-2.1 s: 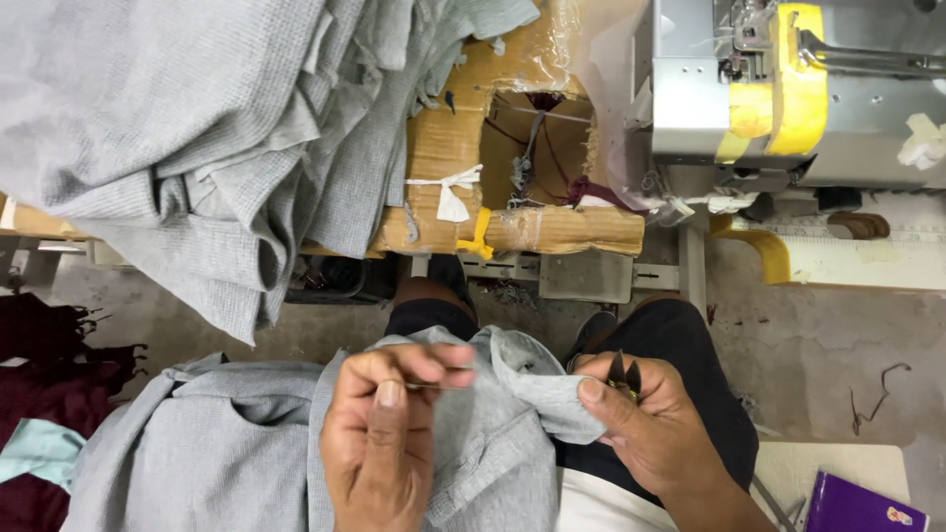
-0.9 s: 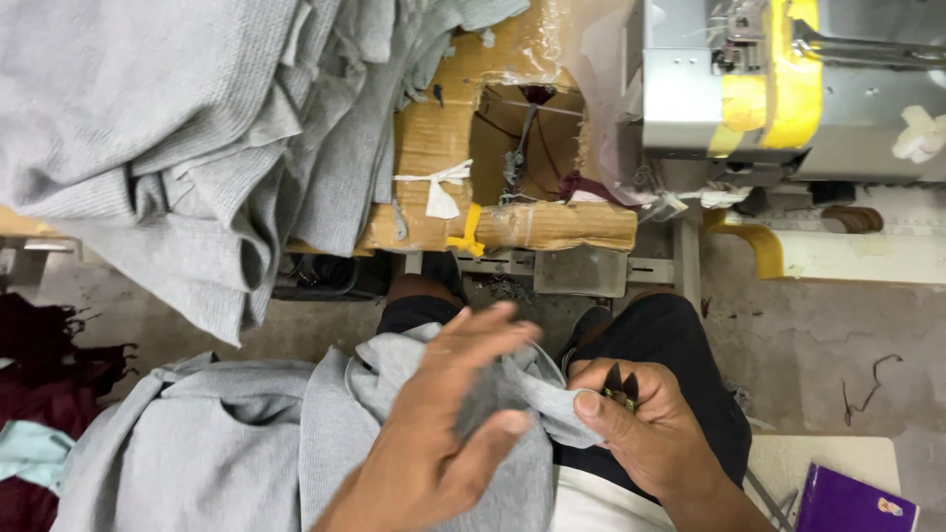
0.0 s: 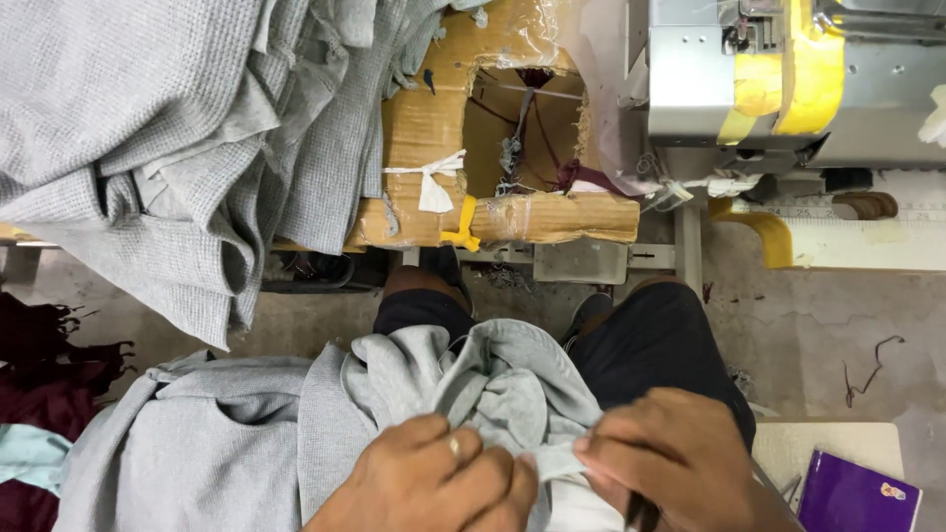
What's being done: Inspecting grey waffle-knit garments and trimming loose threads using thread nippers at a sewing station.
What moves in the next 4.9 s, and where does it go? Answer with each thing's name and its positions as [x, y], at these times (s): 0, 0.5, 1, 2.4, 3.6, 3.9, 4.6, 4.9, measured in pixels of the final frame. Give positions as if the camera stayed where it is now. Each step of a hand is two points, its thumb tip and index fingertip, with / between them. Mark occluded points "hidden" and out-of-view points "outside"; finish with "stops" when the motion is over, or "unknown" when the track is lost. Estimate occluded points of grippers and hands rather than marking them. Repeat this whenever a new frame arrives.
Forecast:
grey knit garment: [473, 399] [475, 413] [475, 414] [655, 162] [613, 165] [609, 178] [622, 197] [639, 208]
thread nippers with yellow grip: [640, 511] [628, 523] outside [833, 179] [840, 165] [842, 163] [826, 182] [790, 237]
left hand: [528, 448]/[525, 469] [524, 476]/[493, 505] [459, 474]/[463, 456] outside outside outside outside [764, 69]/outside
right hand: [583, 464]/[580, 446] [561, 481]/[558, 488] [586, 472]/[586, 468] [778, 143]/[768, 161] [774, 124]/[768, 157] [780, 121]/[769, 165] [774, 142]/[766, 183] [743, 203]/[746, 210]

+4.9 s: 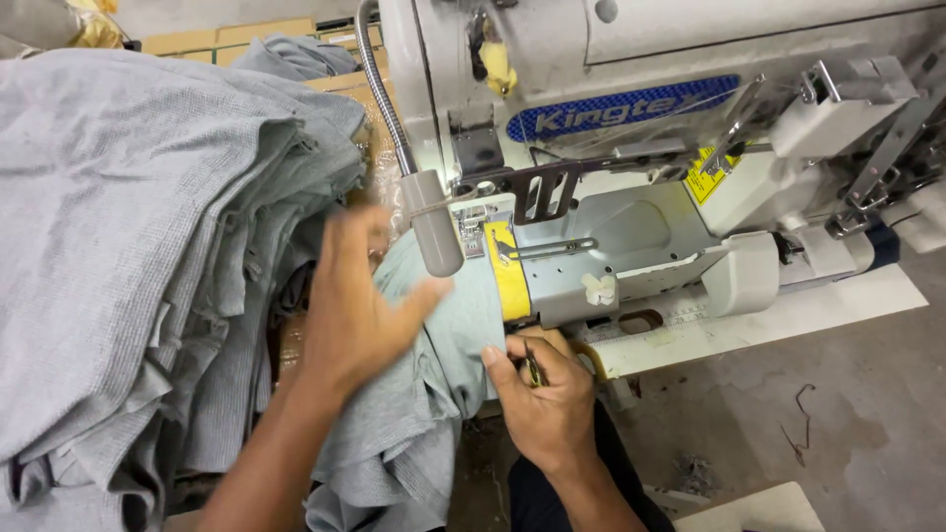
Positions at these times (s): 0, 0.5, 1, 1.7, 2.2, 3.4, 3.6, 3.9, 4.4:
grey knit garment: [421, 377] [394, 371] [397, 354] [397, 339] [398, 333] [397, 338] [389, 340] [372, 348] [316, 470]
thread nippers with yellow grip: [532, 368] [532, 374] [533, 357] [547, 350] [559, 339] [549, 338] [523, 370] [497, 383] hidden
left hand: [446, 284]/[389, 215] [373, 317]/[368, 299] [377, 276]/[364, 261] [375, 249]/[350, 239] [376, 248]/[347, 225] [374, 244]/[362, 207] [369, 254]/[356, 217] [317, 259]/[305, 219] [207, 466]/[205, 415]
right hand: [491, 354]/[500, 356] [494, 364]/[508, 381] [488, 349]/[503, 350] [502, 334]/[511, 337] [513, 318]/[519, 325] [502, 323]/[509, 328] [474, 372]/[495, 362] [452, 384]/[464, 377] [643, 460]/[641, 449]

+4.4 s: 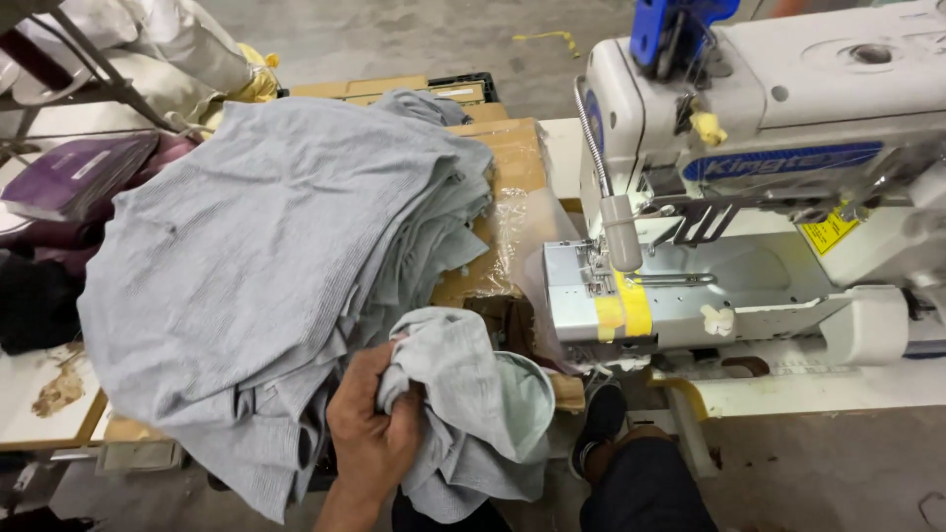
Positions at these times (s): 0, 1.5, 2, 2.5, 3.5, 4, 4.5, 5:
grey knit garment: [466, 414] outside [438, 518] outside hidden hidden outside outside
right hand: [732, 494]/[727, 489] outside [605, 479]/[613, 472] outside unknown

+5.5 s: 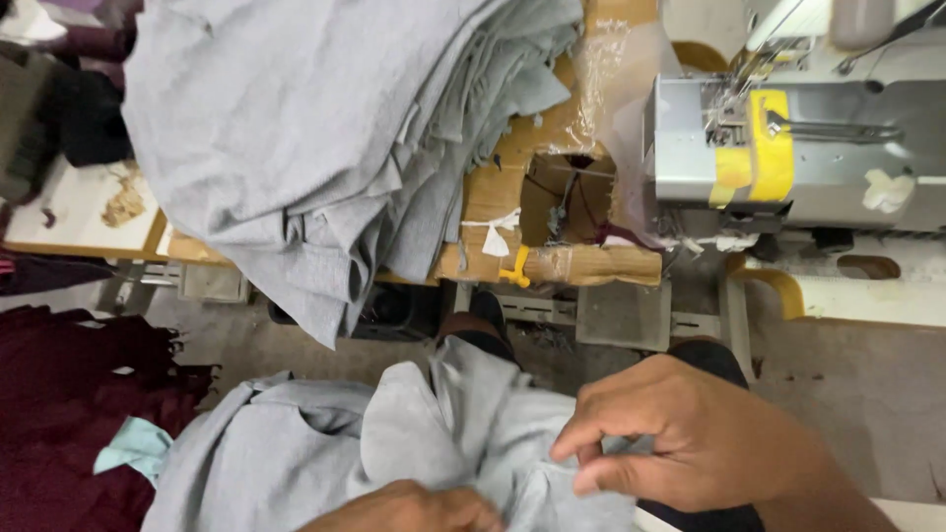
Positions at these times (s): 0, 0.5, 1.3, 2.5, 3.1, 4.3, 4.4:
grey knit garment: [480, 443] [477, 407] [496, 403] [569, 396] [605, 264] [583, 259] [587, 249]
left hand: outside [564, 470]/[535, 484] [549, 490]/[558, 434] [534, 349]/[543, 359] [650, 126]/[612, 106] [632, 128]/[623, 109] [643, 117]/[636, 97]
right hand: [574, 486]/[557, 462] [599, 441]/[585, 406] [620, 418]/[601, 416] [639, 424]/[640, 420] [700, 244]/[687, 267] [702, 239]/[680, 260] [702, 241]/[683, 268]

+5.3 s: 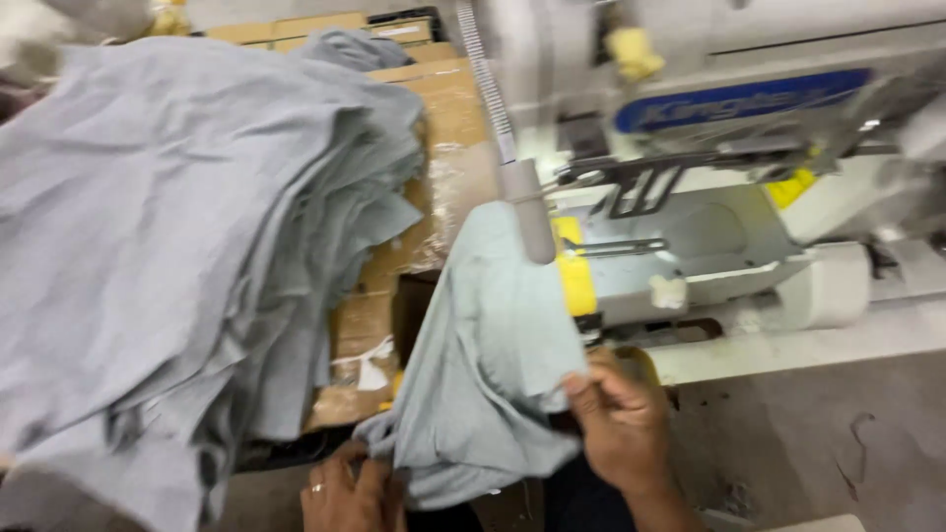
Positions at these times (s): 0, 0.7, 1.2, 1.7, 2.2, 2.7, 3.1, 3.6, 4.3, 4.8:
grey knit garment: [480, 369] [396, 367] [363, 339] [373, 333] [378, 332] [376, 322] [419, 353] [425, 362] [401, 308] [423, 399]
left hand: [399, 490]/[387, 467] [319, 177]/[273, 150] [451, 371]/[445, 371] [461, 377]/[451, 378] [455, 377]/[450, 375] [457, 325]/[452, 329] [456, 255]/[447, 269] [458, 276]/[449, 236] [458, 326]/[441, 329] [339, 427]/[345, 431]
right hand: [566, 379]/[558, 388] [554, 431]/[548, 441] [582, 354]/[567, 336] [589, 372]/[581, 349] [558, 385]/[566, 416] [540, 368]/[543, 354] [534, 368]/[537, 347] [544, 359]/[542, 367] [539, 364]/[541, 350] [588, 414]/[584, 382]

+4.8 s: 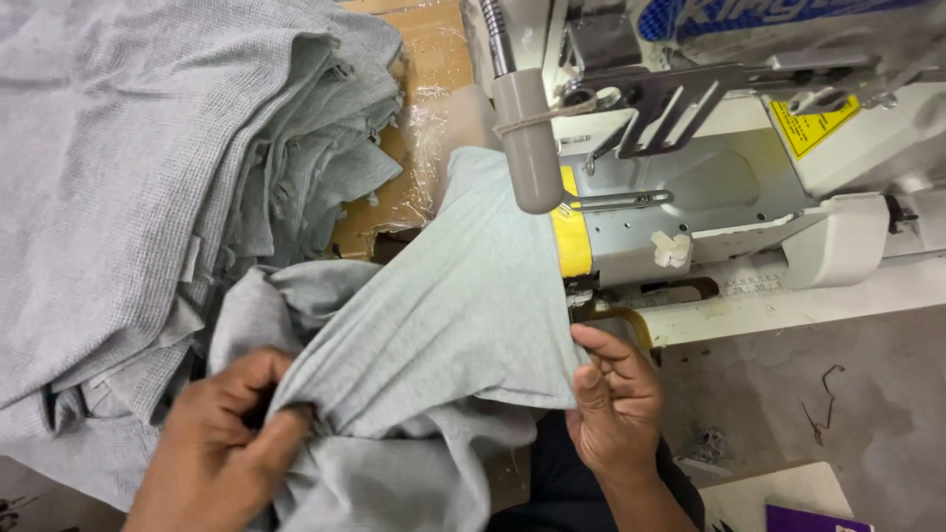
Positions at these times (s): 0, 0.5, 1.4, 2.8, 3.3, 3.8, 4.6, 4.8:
grey knit garment: [399, 369] [393, 371] [401, 329] [441, 309] [413, 305] [323, 371] [417, 315] [412, 320]
left hand: [304, 409]/[311, 413] [325, 427]/[338, 425] [310, 217]/[316, 212] [419, 208]/[397, 220] [439, 407]/[410, 340] [109, 340]/[71, 377] [412, 326]/[409, 327] [397, 277]/[407, 274]
right hand: [584, 370]/[577, 335] [571, 359]/[549, 345] [539, 349]/[529, 326] [539, 313]/[534, 328] [543, 310]/[529, 315] [555, 360]/[556, 329] [525, 366]/[525, 364] [522, 332]/[524, 317]

